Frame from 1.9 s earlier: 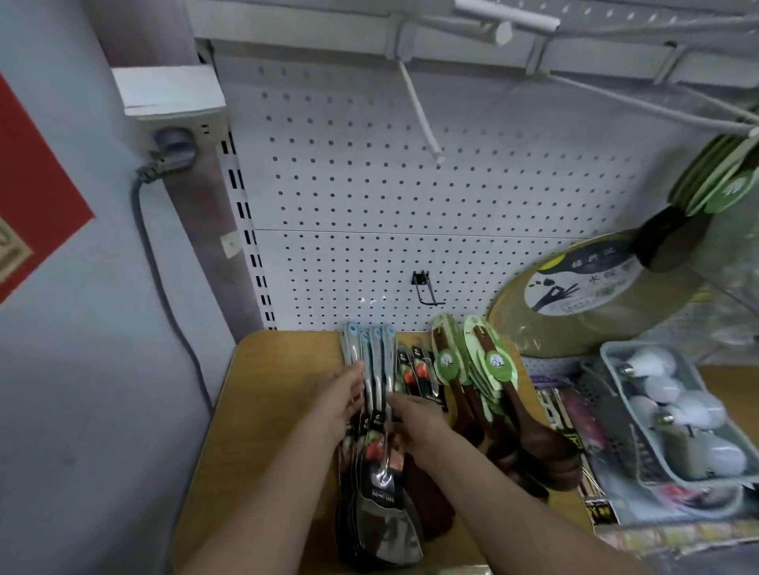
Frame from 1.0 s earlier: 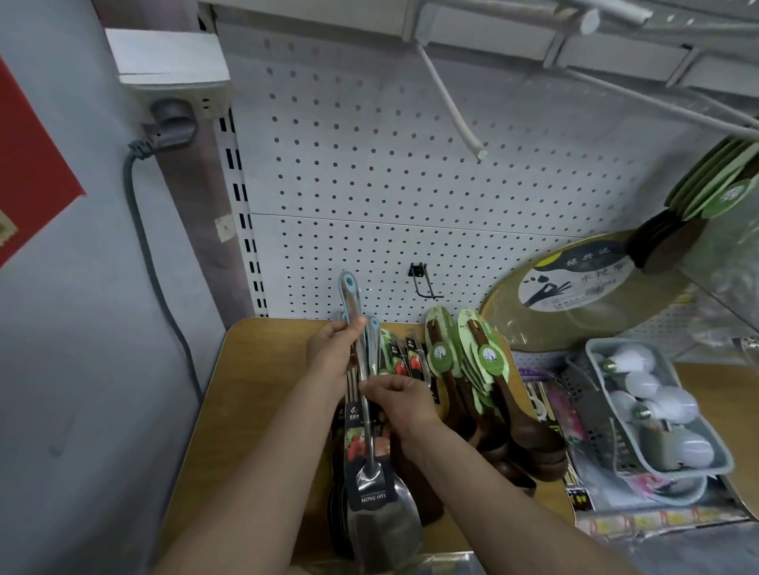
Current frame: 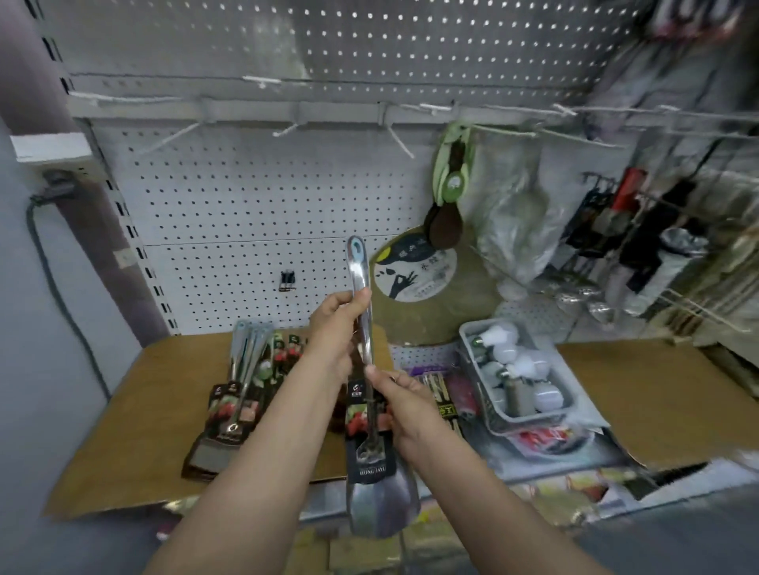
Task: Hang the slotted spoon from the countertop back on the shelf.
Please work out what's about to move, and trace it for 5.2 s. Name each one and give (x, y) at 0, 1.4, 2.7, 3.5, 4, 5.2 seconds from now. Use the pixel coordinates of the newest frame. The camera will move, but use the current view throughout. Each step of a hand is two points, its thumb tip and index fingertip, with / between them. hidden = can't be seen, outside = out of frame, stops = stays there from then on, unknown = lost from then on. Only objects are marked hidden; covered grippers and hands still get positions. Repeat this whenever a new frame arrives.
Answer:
steel spatula with blue-tipped handle: (369, 389) outside outside outside outside outside
left hand: (371, 293)/(367, 299) outside outside outside outside outside
right hand: (360, 372)/(362, 380) outside outside outside outside outside

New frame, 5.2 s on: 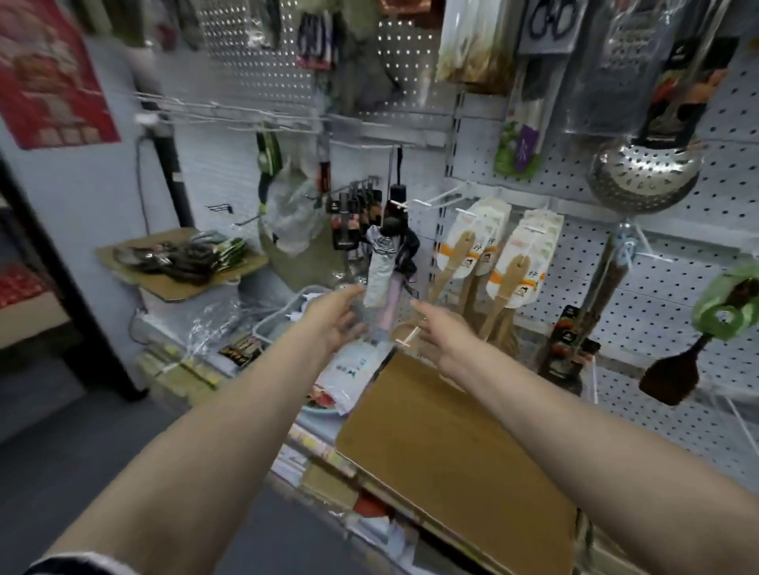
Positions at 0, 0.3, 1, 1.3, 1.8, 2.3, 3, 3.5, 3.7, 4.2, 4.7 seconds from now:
left hand: (366, 289)/(361, 295) (251, 263)/(249, 275) (39, 235)/(50, 246) (52, 214)/(62, 223) (104, 201)/(109, 212) (148, 215)/(153, 226) (185, 226)/(185, 229) (196, 226)/(195, 229) (196, 226)/(200, 234) (196, 224)/(199, 231) (188, 214)/(191, 221)
right hand: (410, 304)/(414, 312) (283, 267)/(300, 281) (85, 233)/(91, 242) (101, 217)/(108, 225) (144, 215)/(160, 223) (166, 227)/(180, 242) (176, 234)/(182, 247) (173, 235)/(176, 240) (173, 235)/(176, 240) (169, 231)/(172, 236) (161, 227)/(170, 238)

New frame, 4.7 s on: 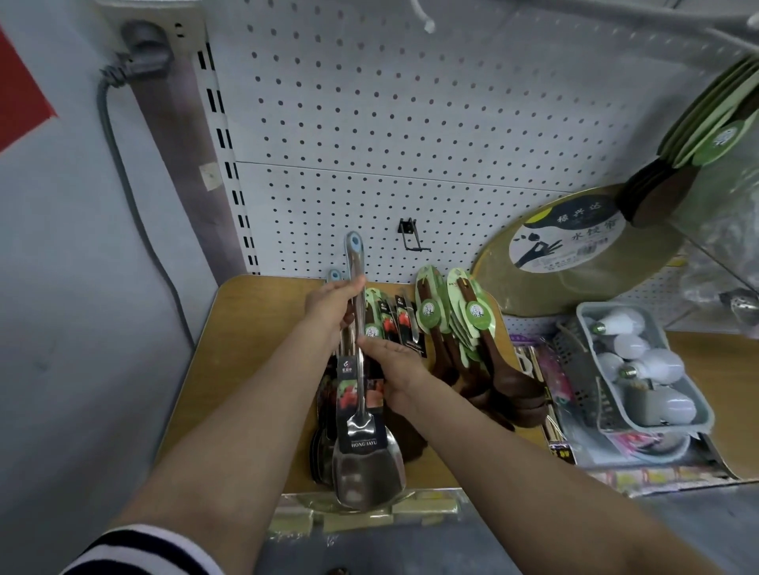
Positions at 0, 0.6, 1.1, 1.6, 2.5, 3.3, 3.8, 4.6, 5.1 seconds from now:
steel spatula with blue-tipped handle: (361, 373) (543, 450) outside outside outside outside outside outside outside
left hand: (368, 280)/(362, 289) (560, 315)/(535, 323) outside outside outside outside outside outside outside
right hand: (351, 343)/(356, 349) (539, 416)/(536, 416) outside outside outside outside outside outside outside

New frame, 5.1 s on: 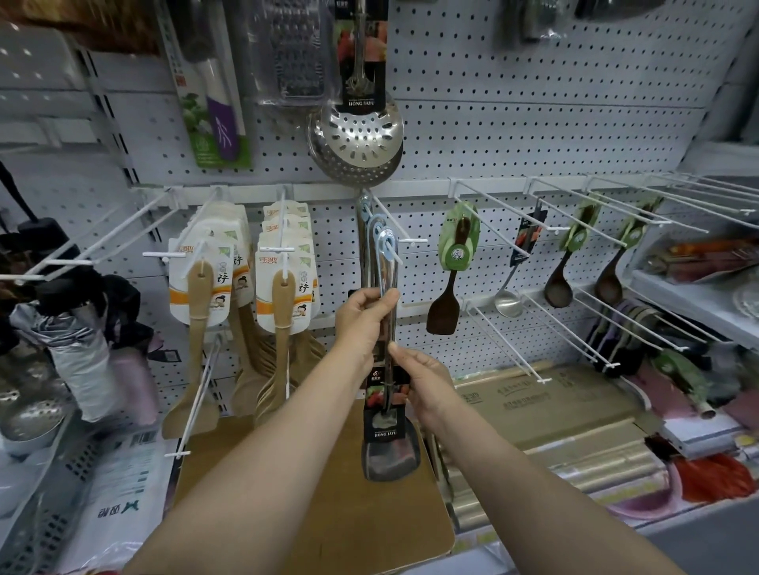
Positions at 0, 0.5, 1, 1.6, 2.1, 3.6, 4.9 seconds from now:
steel spatula with blue-tipped handle: (388, 359) (373, 331) (372, 305) stops
left hand: (397, 295)/(392, 297) (384, 274)/(382, 279) (354, 313)/(350, 316) outside outside outside outside
right hand: (385, 349)/(385, 359) (370, 321)/(373, 334) (371, 321)/(373, 322) (68, 516)/(86, 513) outside outside outside

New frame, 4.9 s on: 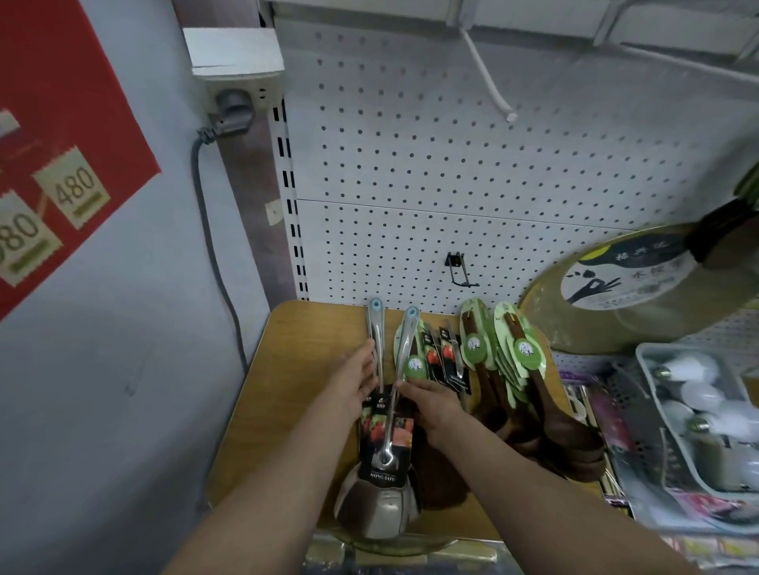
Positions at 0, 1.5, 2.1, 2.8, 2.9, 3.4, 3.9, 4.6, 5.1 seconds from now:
steel spatula with blue-tipped handle: (393, 418) (427, 445) outside outside outside outside outside outside outside
left hand: (376, 344)/(375, 348) (437, 335)/(431, 339) outside outside outside outside outside outside outside
right hand: (390, 389)/(401, 384) (423, 417)/(411, 404) outside outside outside outside outside outside outside

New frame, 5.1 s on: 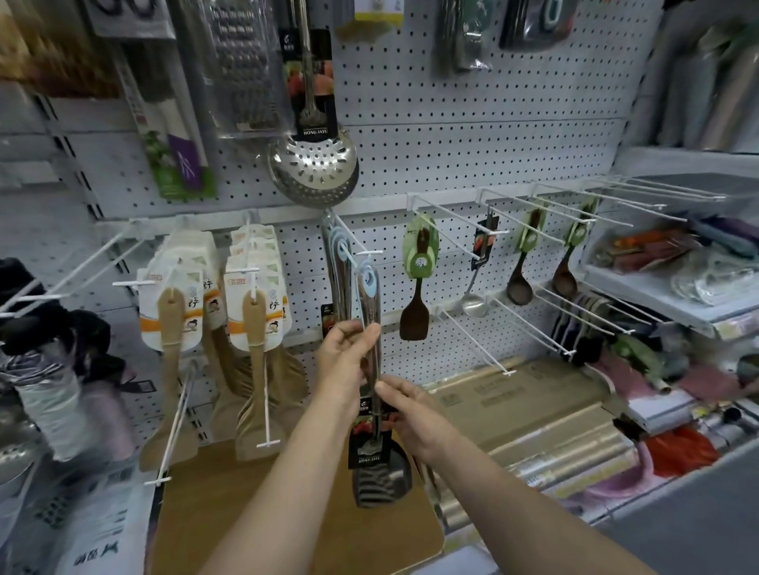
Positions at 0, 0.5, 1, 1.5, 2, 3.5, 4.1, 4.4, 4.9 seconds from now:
steel spatula with blue-tipped handle: (375, 389) (372, 382) (350, 354) (345, 332) (343, 325) hidden hidden hidden hidden
left hand: (380, 330)/(370, 326) (375, 319)/(363, 317) (354, 291)/(346, 292) (347, 292)/(343, 288) (293, 379)/(297, 382) unknown
right hand: (371, 390)/(369, 385) (367, 380)/(365, 375) (348, 347)/(344, 349) (352, 335)/(355, 332) (308, 377)/(316, 374) unknown

